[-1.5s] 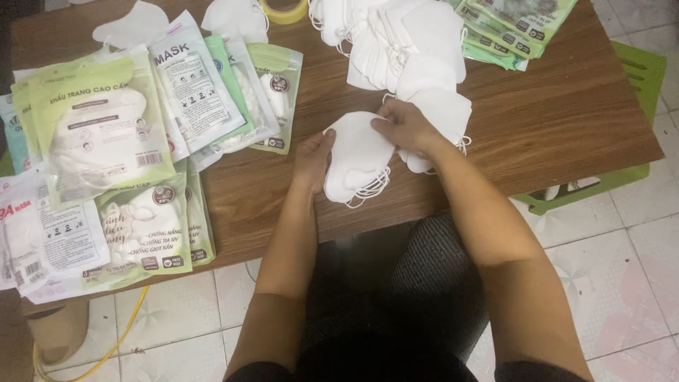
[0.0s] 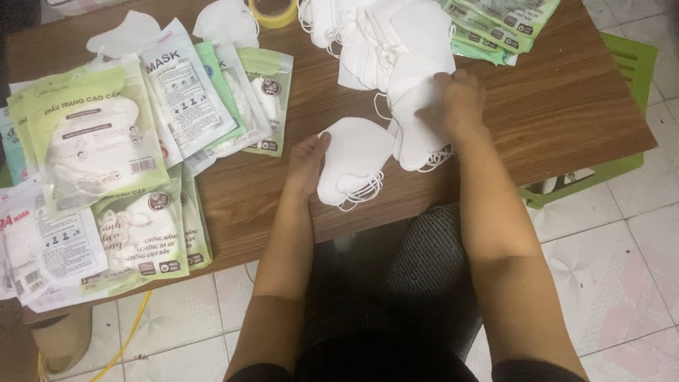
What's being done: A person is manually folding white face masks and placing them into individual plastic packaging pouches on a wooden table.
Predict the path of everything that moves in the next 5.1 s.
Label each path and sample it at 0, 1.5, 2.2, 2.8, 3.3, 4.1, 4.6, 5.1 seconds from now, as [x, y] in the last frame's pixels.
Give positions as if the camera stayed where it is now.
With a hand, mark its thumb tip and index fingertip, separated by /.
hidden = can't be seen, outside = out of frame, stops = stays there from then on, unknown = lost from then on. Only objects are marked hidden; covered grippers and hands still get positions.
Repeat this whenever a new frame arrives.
stack of white face masks: [354, 160] [352, 161] [335, 157] [345, 134] [345, 151] [360, 173] [346, 104] [312, 138]
white folded face mask: [420, 117] [352, 155] hidden hidden hidden hidden hidden hidden
left hand: [328, 133]/[335, 134] [333, 131]/[337, 135] [321, 136]/[309, 118] [322, 135]/[329, 130] [315, 132]/[327, 127] [353, 160]/[350, 149] [313, 128]/[340, 133] [300, 112]/[324, 116]
right hand: [422, 112]/[437, 79] [364, 132]/[364, 129] [365, 178]/[338, 129] [356, 136]/[363, 137] [361, 147]/[359, 137] [355, 163]/[349, 141] [367, 105]/[375, 86] [320, 188]/[328, 147]

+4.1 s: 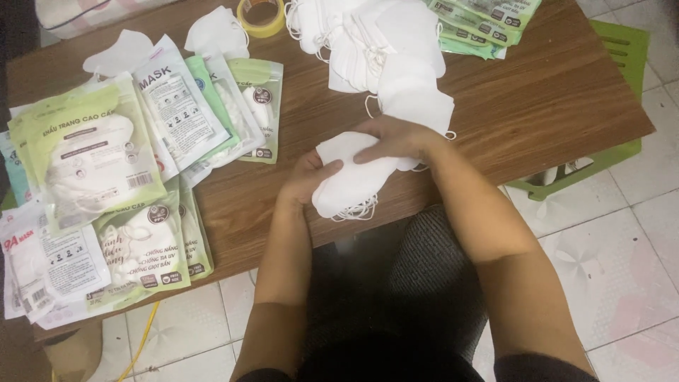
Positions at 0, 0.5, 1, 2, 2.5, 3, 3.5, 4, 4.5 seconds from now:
stack of white face masks: [352, 175] [335, 108] [304, 144] [311, 150] stops
left hand: [345, 163]/[342, 152] [304, 134]/[331, 137] [289, 119]/[315, 121] [290, 123]/[315, 126] [292, 124]/[318, 121] [293, 125]/[321, 122] [292, 124]/[318, 120] [296, 124]/[322, 122] [295, 123]/[325, 123]
right hand: [346, 165]/[339, 144] [355, 107]/[362, 89] [312, 192]/[318, 151] [324, 152]/[323, 143] [328, 145]/[318, 113] [323, 155]/[324, 142] [334, 142]/[320, 122] [324, 150]/[321, 134] [323, 161]/[319, 141]

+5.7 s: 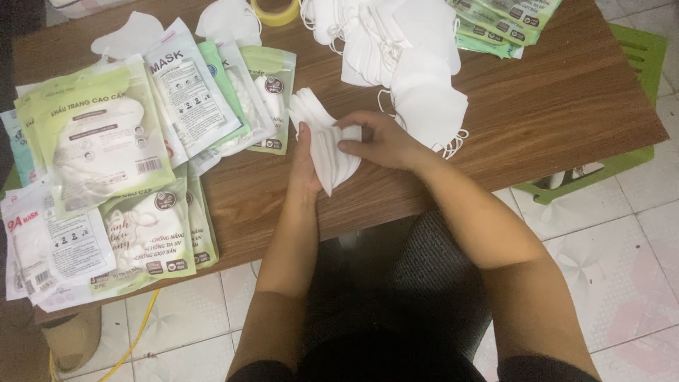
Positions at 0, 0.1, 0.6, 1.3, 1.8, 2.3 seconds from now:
stack of white face masks: [326, 143] [326, 143] [326, 144] [328, 144] [328, 144] [340, 128]
left hand: [306, 117]/[329, 116] [305, 116]/[328, 117] [307, 119]/[328, 116] [309, 116]/[330, 116] [312, 119]/[330, 120] [321, 123]/[313, 112]
right hand: [338, 144]/[334, 129] [344, 141]/[331, 113] [337, 148]/[333, 129] [344, 137]/[335, 115] [341, 138]/[334, 121] [360, 133]/[355, 92]

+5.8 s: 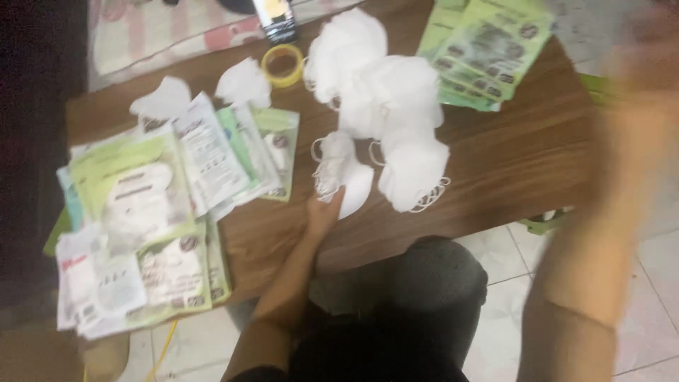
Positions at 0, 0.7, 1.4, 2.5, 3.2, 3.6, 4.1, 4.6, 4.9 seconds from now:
stack of white face masks: [343, 174] [339, 185] [343, 192] [381, 175] [384, 171] [386, 172] [381, 174] [351, 261] [353, 266]
green plastic mask pouch: [499, 40] [494, 58] [419, 138] [329, 219] [304, 257] [309, 259] [298, 249] [298, 244] [301, 249]
left hand: [342, 188]/[336, 184] [338, 199]/[328, 191] [342, 202]/[336, 199] [355, 239]/[336, 213] [357, 270]/[332, 232] [357, 287]/[346, 245] [330, 251]/[330, 243] [336, 247]/[335, 240] [339, 241]/[333, 243]
right hand: [574, 65]/[578, 35] [461, 98]/[469, 83] [423, 143]/[427, 140] [384, 182]/[401, 169] [394, 179]/[406, 163] [385, 174]/[389, 157] [388, 183]/[391, 164] [353, 257]/[340, 250] [354, 260]/[341, 254]

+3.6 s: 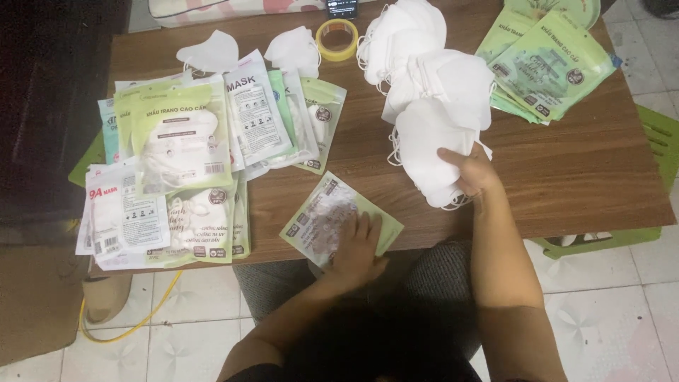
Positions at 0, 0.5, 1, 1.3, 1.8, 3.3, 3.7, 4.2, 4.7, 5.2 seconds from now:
stack of white face masks: [434, 149] [430, 150] [389, 231] [388, 237] [389, 239] [397, 234] [405, 226] [395, 205] [368, 192] [373, 203]
green plastic mask pouch: [342, 226] [332, 214] [332, 209] [333, 215] [335, 195] [340, 182] [342, 183] [343, 185] [345, 178] [379, 199]
left hand: [383, 260]/[378, 218] [363, 221]/[362, 214] [369, 218]/[368, 211] [371, 213]/[365, 215] [354, 189]/[359, 179] [356, 184]/[358, 180] [362, 187]/[366, 179] [374, 186]/[376, 177] [387, 175]/[388, 169] [397, 191]/[387, 168]
right hand: [434, 151]/[440, 135] [437, 160]/[442, 141] [392, 226]/[379, 219] [390, 231]/[376, 224] [386, 234]/[377, 227] [393, 221]/[386, 216] [404, 212]/[394, 202] [392, 192]/[391, 181] [370, 182]/[369, 168] [402, 188]/[401, 174]

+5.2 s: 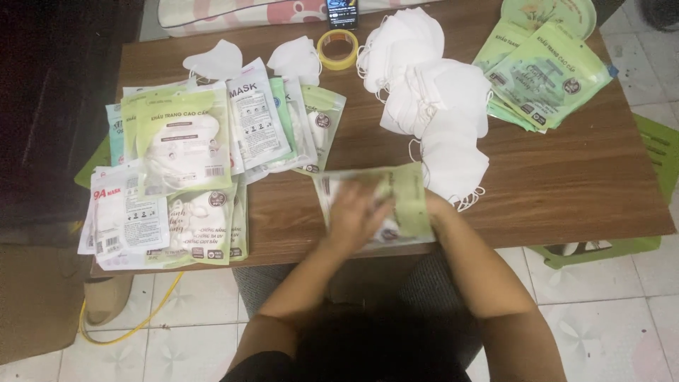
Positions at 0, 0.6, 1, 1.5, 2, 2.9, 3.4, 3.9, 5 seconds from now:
stack of white face masks: [371, 212] [368, 231] [321, 208] [213, 149] [225, 151] [209, 152] stops
green plastic mask pouch: [377, 208] [372, 221] [325, 197] [210, 143] [218, 145] [201, 146] stops
white folded face mask: [456, 171] [456, 171] [456, 171] [456, 171] [456, 171] [456, 171] [456, 171] [437, 192] [394, 191]
left hand: [393, 201]/[383, 178] [338, 229]/[336, 230] [277, 206]/[275, 203] [165, 152]/[147, 148] [258, 170]/[221, 147] [271, 146]/[242, 121] [398, 170]/[401, 167] [395, 169]/[400, 169] [376, 166]/[380, 165]
right hand: [401, 198]/[400, 183] [411, 187]/[399, 164] [397, 184]/[393, 174] [430, 165]/[430, 158] [457, 157]/[467, 148] [444, 171]/[470, 148] [433, 176]/[456, 154] [433, 175]/[452, 160] [441, 188]/[447, 166]

